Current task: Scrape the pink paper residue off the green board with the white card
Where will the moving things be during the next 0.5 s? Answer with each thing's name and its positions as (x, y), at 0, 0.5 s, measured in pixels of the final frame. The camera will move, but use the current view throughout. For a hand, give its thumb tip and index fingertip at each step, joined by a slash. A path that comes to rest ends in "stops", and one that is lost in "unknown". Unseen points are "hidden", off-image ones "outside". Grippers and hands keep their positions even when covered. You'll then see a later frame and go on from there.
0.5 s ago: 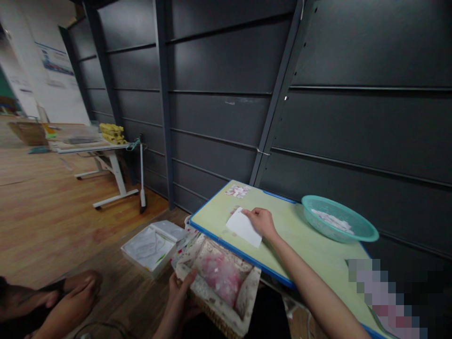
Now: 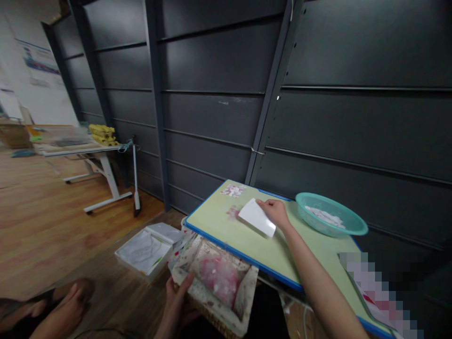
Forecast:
white plastic scraper card: (256, 218) (243, 243)
right hand: (255, 200)/(263, 213) (237, 218)/(248, 228)

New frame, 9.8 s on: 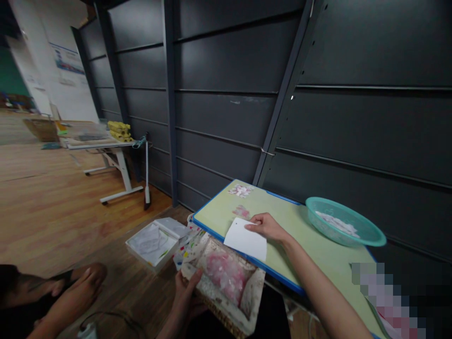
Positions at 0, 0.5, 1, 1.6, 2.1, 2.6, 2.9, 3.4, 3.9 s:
white plastic scraper card: (246, 239) (264, 224) (264, 224) (262, 228) (273, 216) (262, 227) (263, 226) (263, 230) (267, 226)
right hand: (246, 225)/(252, 228) (266, 212)/(271, 219) (262, 214)/(267, 219) (261, 217)/(265, 220) (273, 208)/(272, 208) (259, 217)/(261, 220) (261, 216)/(263, 220) (261, 218)/(264, 222) (265, 216)/(267, 220)

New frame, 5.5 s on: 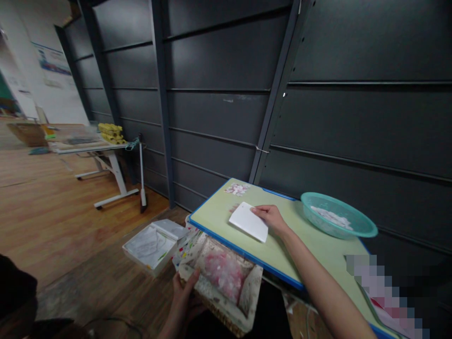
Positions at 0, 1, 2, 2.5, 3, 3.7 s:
white plastic scraper card: (249, 221) (255, 216) (234, 228) (264, 210) (259, 217) (252, 221)
right hand: (250, 211)/(249, 215) (258, 203)/(257, 206) (236, 216)/(235, 218) (268, 198)/(268, 202) (260, 205)/(260, 209) (252, 208)/(253, 211)

